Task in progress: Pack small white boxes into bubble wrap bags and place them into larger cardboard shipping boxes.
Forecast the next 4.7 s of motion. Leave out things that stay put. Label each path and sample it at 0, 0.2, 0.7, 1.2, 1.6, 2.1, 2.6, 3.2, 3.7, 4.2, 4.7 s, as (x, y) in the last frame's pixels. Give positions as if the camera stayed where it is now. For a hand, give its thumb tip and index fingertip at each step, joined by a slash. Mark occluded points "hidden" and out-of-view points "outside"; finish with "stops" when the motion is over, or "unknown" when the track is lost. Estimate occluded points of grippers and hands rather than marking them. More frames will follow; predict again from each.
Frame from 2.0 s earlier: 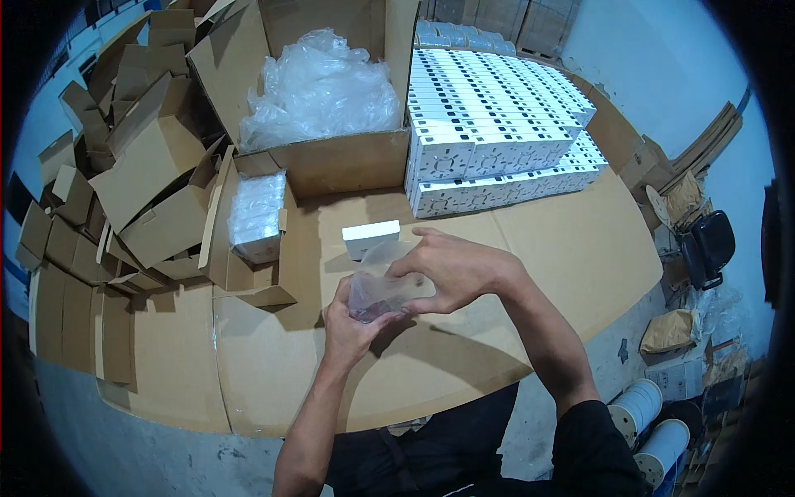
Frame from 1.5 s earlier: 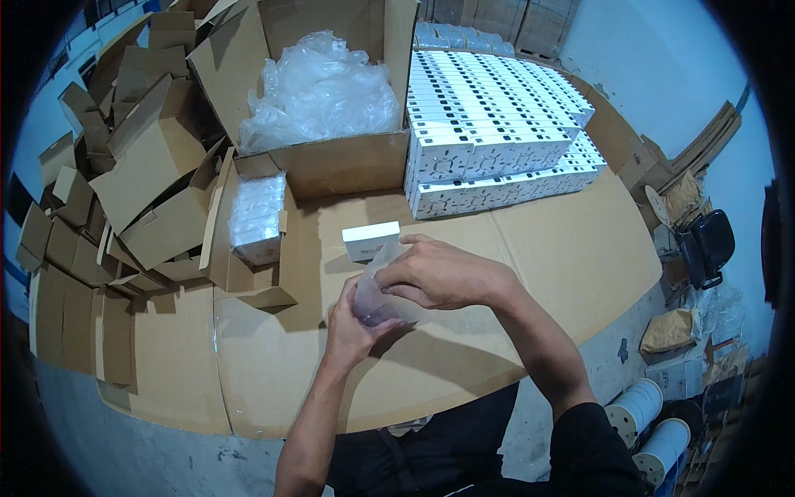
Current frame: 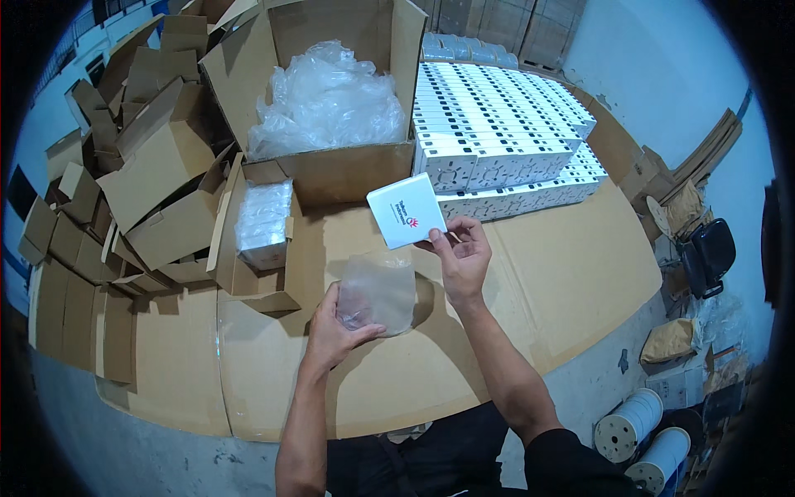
small white box with logo: (406, 211) (396, 226) (381, 260) (378, 283) (373, 269) (381, 270) stops
clear plastic bag: (376, 294) (369, 290) (375, 289) (379, 291) (373, 274) (378, 264) (371, 257) (378, 266) stops
left hand: (385, 328)/(361, 289) (381, 322)/(355, 286) (382, 323)/(357, 286) (362, 290)/(357, 280) (357, 274)/(352, 265) (344, 261)/(348, 254) (331, 254)/(347, 244) (366, 273)/(360, 257) (358, 260)/(354, 262) (353, 258)/(345, 262) (346, 257)/(335, 263)
right hand: (431, 234)/(443, 224) (429, 235)/(437, 228) (411, 250)/(417, 238) (403, 256)/(402, 252) (395, 257)/(387, 252) (408, 241)/(391, 237) (390, 266)/(391, 231) (396, 272)/(389, 250) (402, 260)/(404, 260) (419, 250)/(418, 232) (401, 269)/(393, 252)

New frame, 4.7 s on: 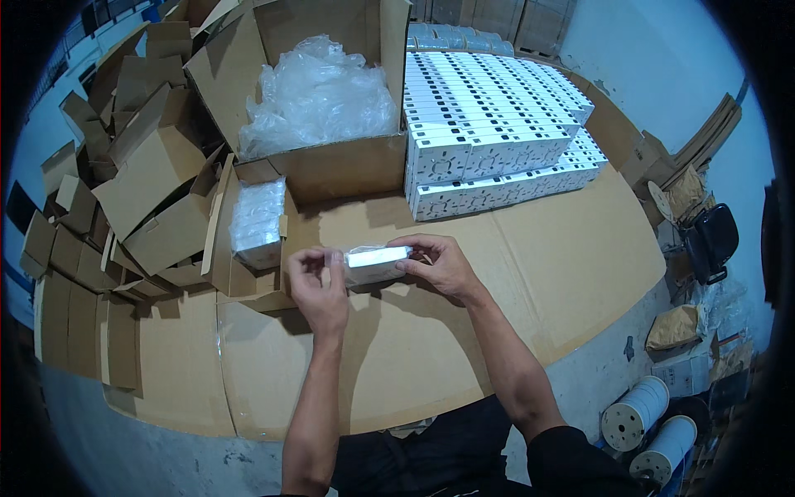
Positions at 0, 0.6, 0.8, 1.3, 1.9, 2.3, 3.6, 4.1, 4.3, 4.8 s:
small white box with logo: (378, 263) (379, 262) (375, 262) (388, 209) (275, 233) (257, 242) (257, 260) stops
clear plastic bag: (375, 263) (378, 263) (374, 263) (382, 208) (272, 232) (257, 243) (254, 259) stops
small white box with logo: hidden hidden hidden hidden hidden hidden hidden (569, 136) (569, 137) (581, 160)
left hand: (341, 253)/(331, 259) (364, 273)/(362, 251) (366, 270)/(357, 245) (380, 334)/(353, 298) (387, 349)/(357, 313) (387, 346)/(357, 310) (363, 269)/(356, 244) (360, 254)/(356, 231) stops
right hand: (398, 263)/(389, 246) (401, 262)/(391, 238) (403, 262)/(392, 241) (415, 215)/(413, 203) (307, 230)/(300, 220) (291, 236)/(284, 221) (553, 168)/(552, 153) (567, 145)/(567, 121) (566, 145)/(570, 122) (590, 169)/(592, 153)

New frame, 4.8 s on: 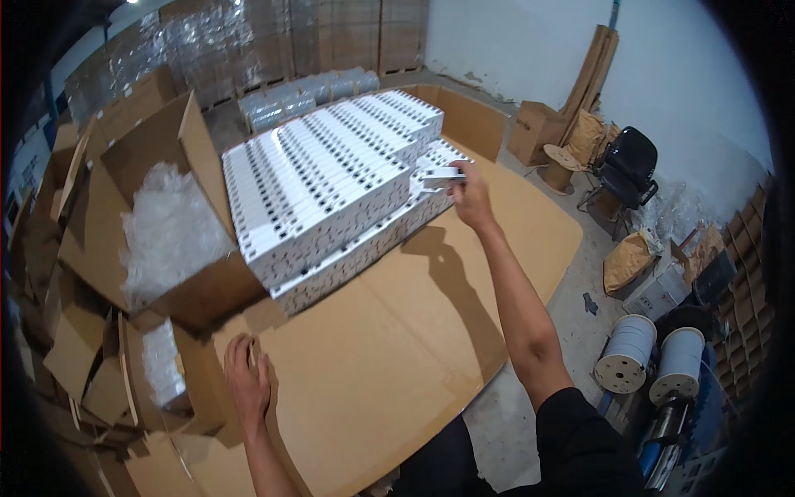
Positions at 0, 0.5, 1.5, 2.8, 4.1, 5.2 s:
small white box with logo: (441, 179) (304, 325) (260, 343) (248, 352) stops
clear plastic bag: hidden hidden hidden (167, 186) (270, 379) (294, 402)
left hand: (260, 360)/(250, 341) (267, 354)/(271, 345) (252, 361)/(239, 344) (173, 182)/(165, 168) (247, 386)/(246, 381) (276, 393)/(267, 379)
right hand: (454, 183)/(449, 167) (321, 321)/(317, 302) (289, 344)/(286, 324) (315, 363)/(308, 339) (308, 353)/(301, 352) (296, 372)/(293, 362)

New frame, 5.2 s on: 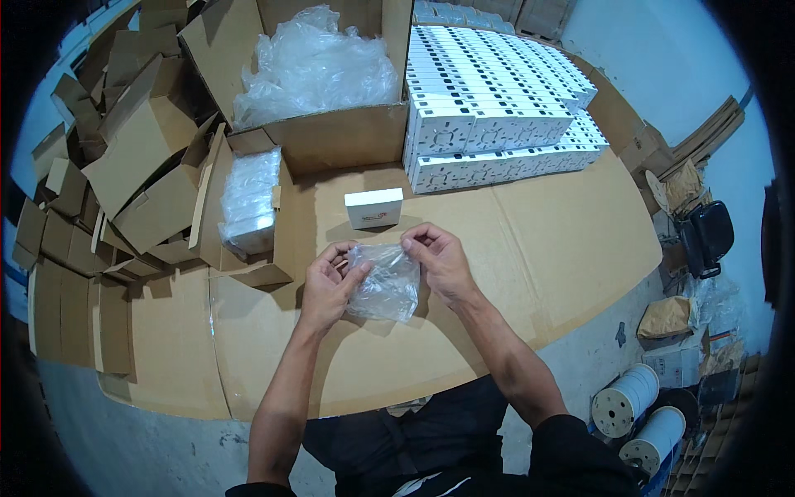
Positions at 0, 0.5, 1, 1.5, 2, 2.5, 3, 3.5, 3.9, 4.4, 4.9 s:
clear plastic bag: (381, 282) (380, 266) (390, 254) (381, 278) (381, 279) (378, 281) (386, 271) (385, 266) (388, 270) (384, 271) (377, 259)
left hand: (369, 265)/(363, 248) (352, 252)/(355, 244) (349, 274)/(347, 246) (367, 265)/(364, 259) (368, 265)/(363, 260) (345, 251)/(347, 252) (388, 297)/(375, 272) (384, 291)/(373, 268) (385, 291)/(373, 267) (390, 300)/(374, 270) (380, 298)/(368, 273)
right hand: (399, 250)/(398, 240) (390, 267)/(388, 246) (409, 257)/(409, 235) (391, 267)/(393, 258) (390, 266)/(393, 266) (394, 257)/(389, 261) (411, 239)/(407, 237) (402, 238)/(402, 229) (399, 258)/(387, 246) (377, 252)/(373, 255) (395, 198)/(378, 173)

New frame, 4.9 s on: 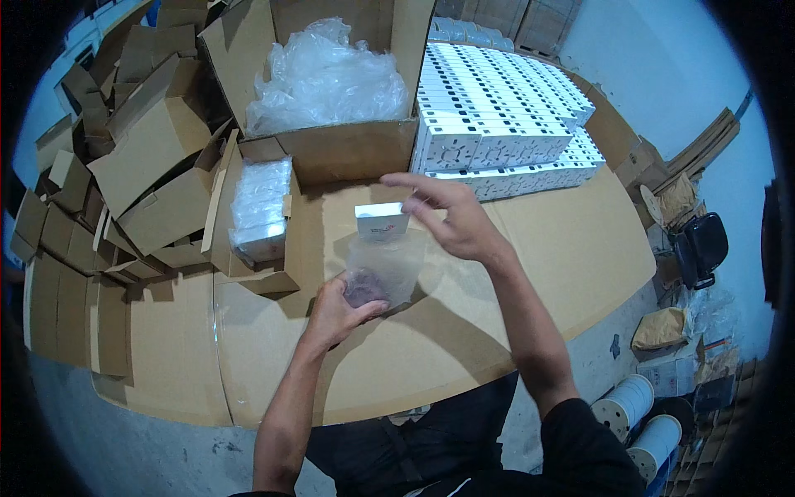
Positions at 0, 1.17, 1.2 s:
small white box with logo: (381, 221) (393, 199) (392, 201)
left hand: (388, 307)/(375, 283) (374, 300)/(361, 270) (374, 300)/(361, 269)
right hand: (408, 210)/(392, 185) (423, 209)/(431, 202) (423, 210)/(432, 202)

